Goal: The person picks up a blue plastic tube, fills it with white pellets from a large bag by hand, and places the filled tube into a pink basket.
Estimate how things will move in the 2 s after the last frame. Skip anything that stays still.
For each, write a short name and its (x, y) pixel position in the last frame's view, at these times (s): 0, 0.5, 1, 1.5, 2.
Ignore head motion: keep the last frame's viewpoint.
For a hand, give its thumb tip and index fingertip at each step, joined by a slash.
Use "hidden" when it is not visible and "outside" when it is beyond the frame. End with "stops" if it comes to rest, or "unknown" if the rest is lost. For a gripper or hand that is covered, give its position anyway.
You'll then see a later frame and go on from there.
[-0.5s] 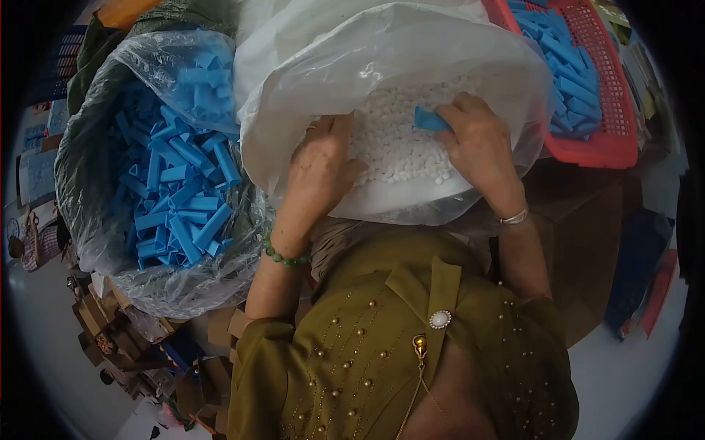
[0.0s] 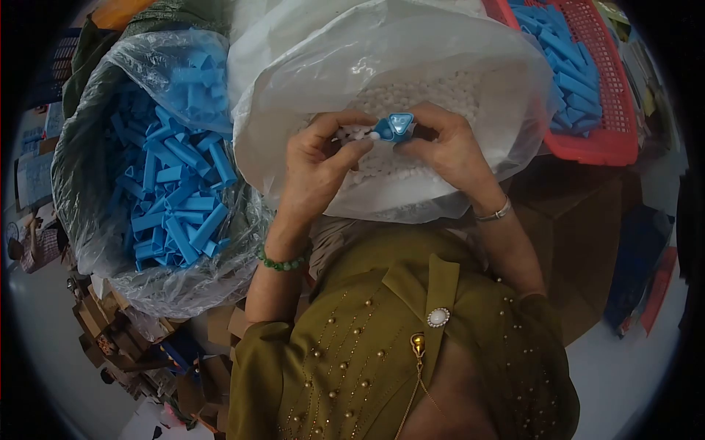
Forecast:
blue triangular plastic tube: (393, 129) (391, 136) (391, 155) (393, 193) (384, 173)
handful of white pellets: (357, 133) (357, 139) (383, 159) hidden hidden
left hand: (368, 152)/(369, 117) (370, 156)/(369, 126) (382, 172)/(383, 141) (389, 204)/(395, 182) (388, 180)/(391, 158)
right hand: (402, 151)/(393, 127) (397, 155)/(388, 134) (429, 145)/(381, 139) (380, 206)/(359, 148) (396, 158)/(358, 136)

